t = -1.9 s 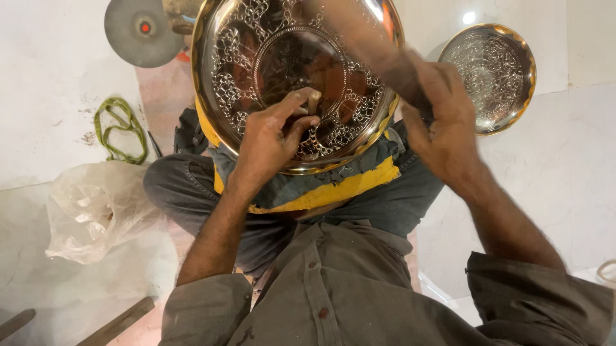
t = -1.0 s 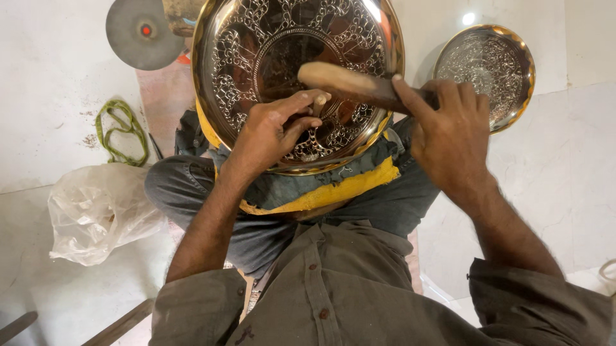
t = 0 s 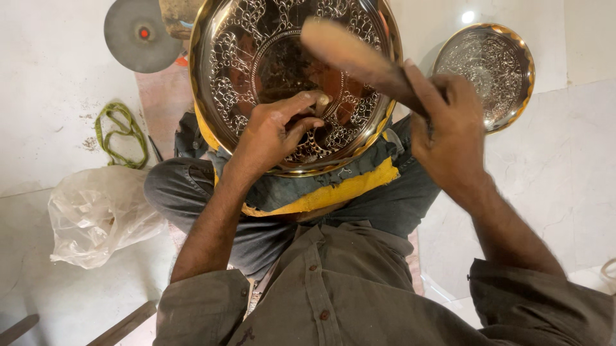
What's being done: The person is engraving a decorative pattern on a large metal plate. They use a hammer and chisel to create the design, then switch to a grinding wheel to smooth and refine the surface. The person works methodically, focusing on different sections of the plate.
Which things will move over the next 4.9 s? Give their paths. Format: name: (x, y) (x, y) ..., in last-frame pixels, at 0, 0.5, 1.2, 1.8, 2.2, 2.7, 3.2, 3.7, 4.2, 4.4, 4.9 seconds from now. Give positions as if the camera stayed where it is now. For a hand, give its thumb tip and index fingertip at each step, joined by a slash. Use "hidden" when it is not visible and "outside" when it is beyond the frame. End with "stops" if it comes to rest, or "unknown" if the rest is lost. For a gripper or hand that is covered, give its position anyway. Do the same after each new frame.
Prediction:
wooden mallet stick: (371, 65) (360, 87) (355, 86) (363, 87) (358, 97) (346, 94) (331, 108) (355, 87) (351, 107) (353, 103) (345, 107)
small metal chisel: (320, 105) (320, 109) (322, 112) (322, 116) (319, 118) (317, 117) (310, 128) stops
left hand: (319, 123)/(323, 91) (318, 128)/(321, 97) (317, 128)/(319, 103) (316, 135)/(320, 107) (315, 136)/(320, 109) (313, 136)/(315, 107) (312, 140)/(315, 124) (305, 143)/(311, 114) stops
right hand: (415, 110)/(413, 70) (420, 121)/(397, 76) (411, 122)/(391, 82) (399, 124)/(403, 79) (415, 127)/(392, 88) (406, 130)/(382, 89) (391, 125)/(365, 101) (405, 130)/(393, 84) (411, 134)/(383, 95) (408, 138)/(387, 95) (406, 140)/(380, 100)

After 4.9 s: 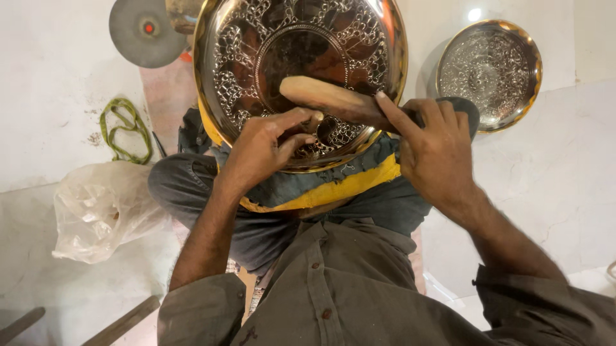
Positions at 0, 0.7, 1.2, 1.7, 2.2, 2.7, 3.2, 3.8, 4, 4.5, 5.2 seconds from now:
wooden mallet stick: (348, 104) (366, 89) (354, 91) (346, 86) (365, 100) (349, 94) (370, 67) (370, 93) (382, 63) (364, 89) (410, 60)
small metal chisel: (314, 121) (324, 116) (323, 113) (324, 117) (327, 120) (328, 120) (331, 121) (337, 117) (337, 118) (324, 118) (326, 121)
left hand: (309, 138)/(315, 111) (322, 132)/(326, 106) (319, 132)/(322, 106) (321, 136)/(325, 110) (325, 136)/(329, 111) (325, 137)/(329, 111) (327, 139)/(332, 114) (339, 139)/(340, 108) (335, 136)/(339, 108) (327, 139)/(328, 109) (323, 142)/(330, 113)
right hand: (409, 137)/(384, 97) (424, 123)/(403, 83) (409, 122)/(389, 87) (408, 120)/(382, 86) (421, 124)/(399, 87) (400, 122)/(383, 89) (416, 121)/(412, 73) (429, 120)/(408, 83) (416, 114)/(417, 67) (419, 129)/(402, 86) (403, 114)/(400, 70)

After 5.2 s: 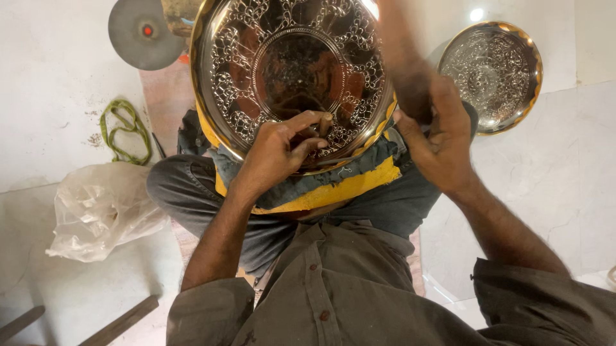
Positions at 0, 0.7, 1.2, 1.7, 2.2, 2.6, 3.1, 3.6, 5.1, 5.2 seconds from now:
wooden mallet stick: (408, 62) (452, 98) (401, 143) hidden hidden hidden hidden hidden hidden hidden
small metal chisel: (324, 123) (111, 91) (109, 76) (205, 76) (272, 83) (322, 89) (309, 83) (314, 83) hidden hidden
grey grinding disc: (147, 31) (147, 31) (142, 36) (276, 60) (301, 69) (293, 70) (293, 70) (293, 70) (301, 79) (300, 79)
left hand: (322, 144)/(329, 115) (92, 58)/(107, 69) (120, 33)/(86, 39) (235, 70)/(220, 84) (283, 71)/(274, 61) (315, 100)/(317, 81) (298, 85)/(286, 59) (304, 78)/(302, 66) (319, 112)/(311, 46) (319, 115)/(312, 48)
right hand: (401, 116)/(398, 73) (425, 145)/(456, 118) (403, 158)/(403, 130) (349, 111)/(356, 76) (321, 93)/(329, 53) (319, 94)/(316, 70) (316, 93)/(318, 81) (317, 95)/(314, 79) (337, 87)/(335, 68) (336, 81)/(332, 61)

